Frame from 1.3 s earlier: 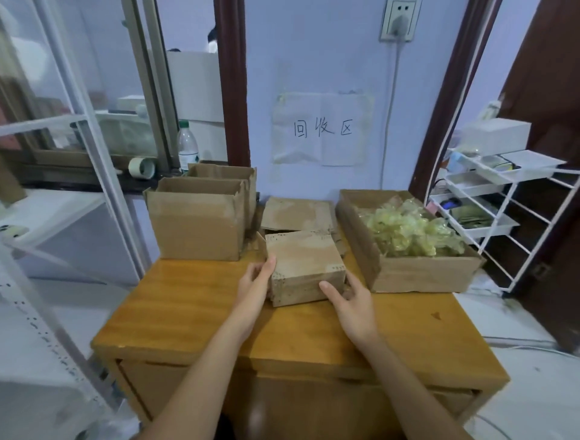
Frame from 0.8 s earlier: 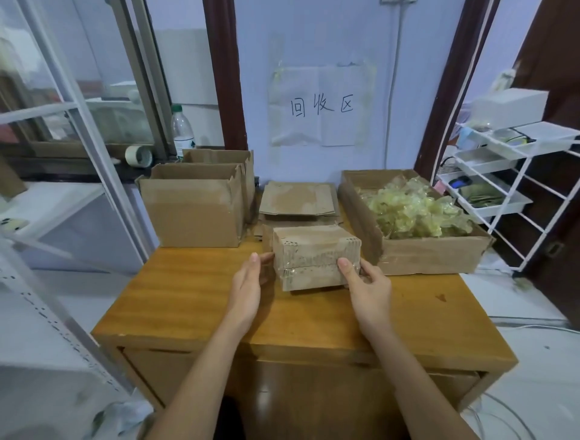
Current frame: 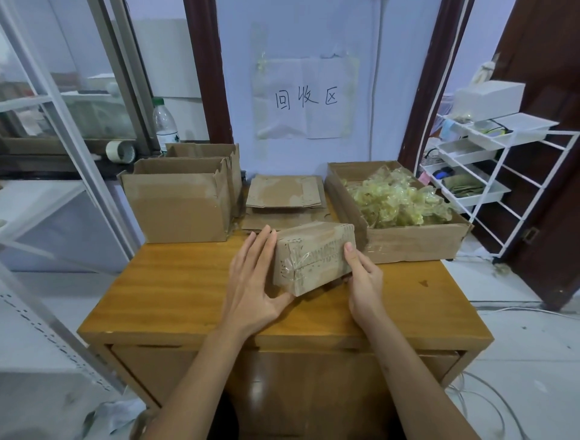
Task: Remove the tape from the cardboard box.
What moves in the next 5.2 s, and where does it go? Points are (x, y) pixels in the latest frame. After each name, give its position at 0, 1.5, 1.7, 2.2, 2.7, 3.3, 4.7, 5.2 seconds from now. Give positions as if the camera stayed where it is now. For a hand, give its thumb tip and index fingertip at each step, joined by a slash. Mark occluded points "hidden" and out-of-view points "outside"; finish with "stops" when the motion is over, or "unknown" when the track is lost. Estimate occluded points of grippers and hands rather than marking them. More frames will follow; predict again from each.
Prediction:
small cardboard box: (311, 258) (301, 249) (294, 247) (283, 241) stops
strip of clear tape: (315, 262) (309, 255) (298, 255) (283, 243) (285, 241) (285, 241) (283, 242) (288, 237)
left hand: (301, 286)/(271, 229) (300, 287)/(271, 235) (304, 281)/(263, 229) (259, 249)/(259, 239) stops
right hand: (345, 242)/(339, 240) (320, 259)/(319, 256) (309, 255)/(309, 253) (285, 243)/(283, 245) (294, 240)/(289, 232) (287, 241)/(287, 230) (283, 248)/(281, 244) (294, 241)/(292, 234)

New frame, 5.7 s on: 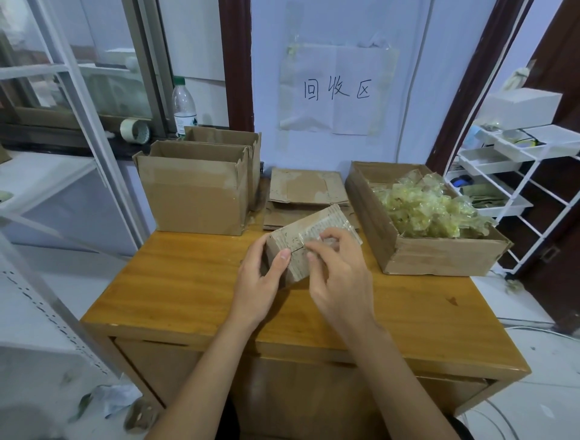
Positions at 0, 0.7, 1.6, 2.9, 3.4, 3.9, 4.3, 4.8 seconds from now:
strip of clear tape: (313, 239) (309, 240) (311, 240) (322, 237) (324, 234) (322, 243) (321, 242) (338, 238)
left hand: (286, 247)/(280, 232) (282, 245)/(280, 233) (287, 247)/(282, 233) (287, 248)/(280, 233) (283, 247)/(284, 233) (299, 227)/(296, 223) stops
right hand: (316, 253)/(311, 245) (310, 245)/(309, 242) (313, 241)/(312, 242) (318, 237)/(326, 241) (321, 237)/(322, 225) (311, 247)/(324, 246) (319, 241)/(320, 236) (346, 229)/(346, 235)

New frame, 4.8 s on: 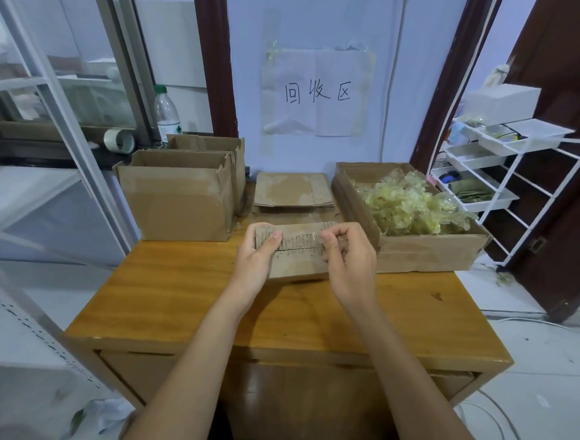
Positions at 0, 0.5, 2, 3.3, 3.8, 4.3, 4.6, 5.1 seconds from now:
strip of clear tape: (319, 239) (316, 239) (328, 242) (325, 236) (348, 238) (341, 240) stops
left hand: (277, 230)/(277, 230) (278, 230)/(277, 229) (279, 231)/(277, 227) (309, 227)/(307, 208) stops
right hand: (327, 230)/(327, 237) (304, 243)/(320, 241) (337, 236)/(335, 234) (330, 236)/(328, 238) (356, 241)/(354, 235) (347, 242)/(348, 233) (352, 244)/(345, 233) (336, 241)/(349, 228)

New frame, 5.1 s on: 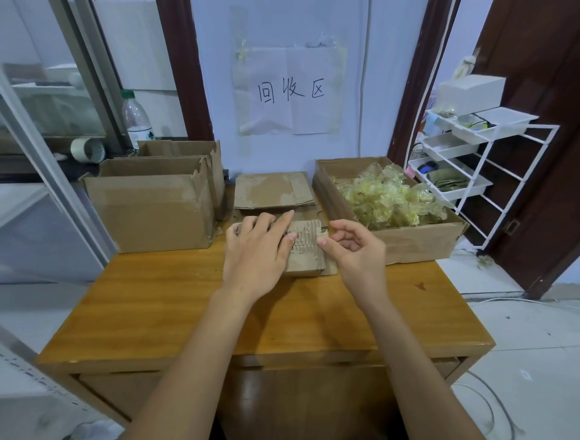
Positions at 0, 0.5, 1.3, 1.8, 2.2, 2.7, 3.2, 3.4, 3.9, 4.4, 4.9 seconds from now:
small cardboard box: (283, 248) (285, 250) (285, 254) (285, 255) (284, 257) (286, 264) (288, 274) stops
strip of clear tape: (324, 235) (324, 242) (327, 247) (334, 249) (337, 252) (350, 258) (357, 258) (367, 259) (402, 235) (382, 211) hidden
left hand: (287, 231)/(287, 210) (289, 230)/(291, 219) (315, 234)/(288, 237) (315, 235)/(289, 239) (315, 238)/(290, 240) (315, 246)/(289, 246) (330, 270)/(302, 253) (339, 258)/(324, 257) (396, 230)/(405, 230) (371, 197)/(383, 198) (302, 214)/(312, 214)
right hand: (317, 240)/(330, 226) (317, 244)/(325, 243) (327, 253)/(331, 239) (339, 251)/(333, 249) (330, 256)/(343, 252) (359, 251)/(338, 269) (360, 263)/(356, 250) (367, 263)/(370, 245) (408, 232)/(406, 231) (399, 217)/(394, 213) (399, 215)/(404, 212)

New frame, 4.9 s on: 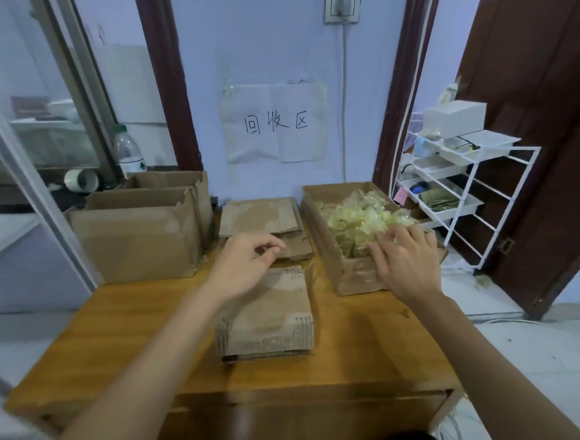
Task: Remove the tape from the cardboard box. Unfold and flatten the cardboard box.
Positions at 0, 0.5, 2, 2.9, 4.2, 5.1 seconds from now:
small cardboard box: (266, 310) (260, 311) (258, 317) (263, 325) (264, 330) (265, 324)
left hand: (278, 245)/(288, 245) (257, 332)/(259, 303) (247, 348)/(248, 308) (246, 307)/(244, 299) (246, 309)/(242, 297) (246, 309)/(242, 295)
right hand: (376, 242)/(382, 239) (266, 353)/(274, 298) (278, 350)/(278, 296) (272, 364)/(303, 289) (295, 356)/(306, 297) (298, 331)/(309, 297)

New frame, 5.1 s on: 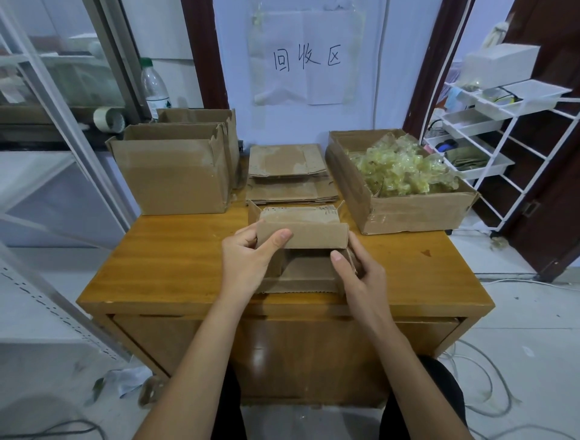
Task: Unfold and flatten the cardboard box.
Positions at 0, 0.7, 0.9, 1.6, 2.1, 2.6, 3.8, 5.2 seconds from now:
small cardboard box: (300, 248) (297, 248) (297, 247) (298, 250) (303, 250) (301, 246) (291, 255) (313, 248)
left hand: (286, 231)/(279, 222) (291, 261)/(268, 216) (292, 261)/(257, 219) (282, 281)/(259, 223) (282, 262)/(268, 220) (265, 227)/(245, 226) (268, 256)/(252, 240) (270, 265)/(266, 266)
right hand: (331, 254)/(343, 225) (325, 228)/(326, 235) (324, 228)/(327, 241) (326, 229)/(329, 245) (335, 232)/(342, 249) (339, 233)/(338, 230) (337, 264)/(332, 244) (358, 242)/(350, 238)

